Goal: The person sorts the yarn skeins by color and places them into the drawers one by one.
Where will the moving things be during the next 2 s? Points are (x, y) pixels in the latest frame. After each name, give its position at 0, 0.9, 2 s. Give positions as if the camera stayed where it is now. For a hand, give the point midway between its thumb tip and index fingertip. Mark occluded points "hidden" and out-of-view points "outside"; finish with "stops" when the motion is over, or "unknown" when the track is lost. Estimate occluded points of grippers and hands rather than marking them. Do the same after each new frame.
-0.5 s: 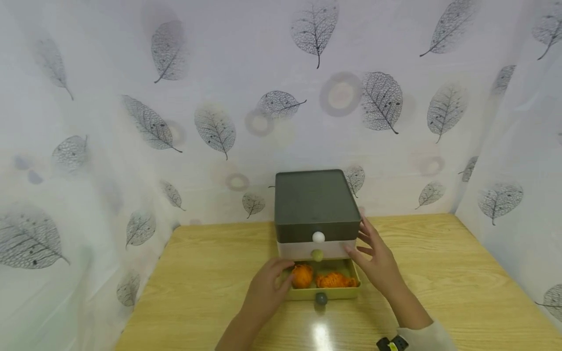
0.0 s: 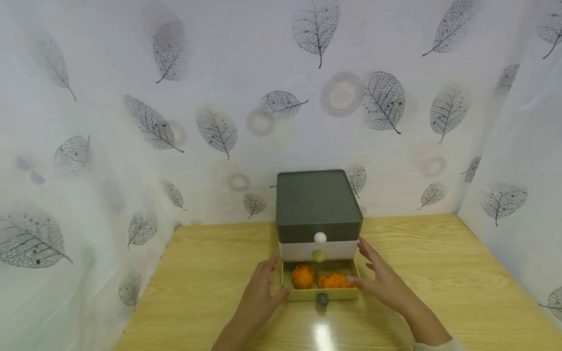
yellow drawer with gray knob: (321, 285) (321, 280) (318, 269)
left hand: (284, 273) (285, 269) (285, 255)

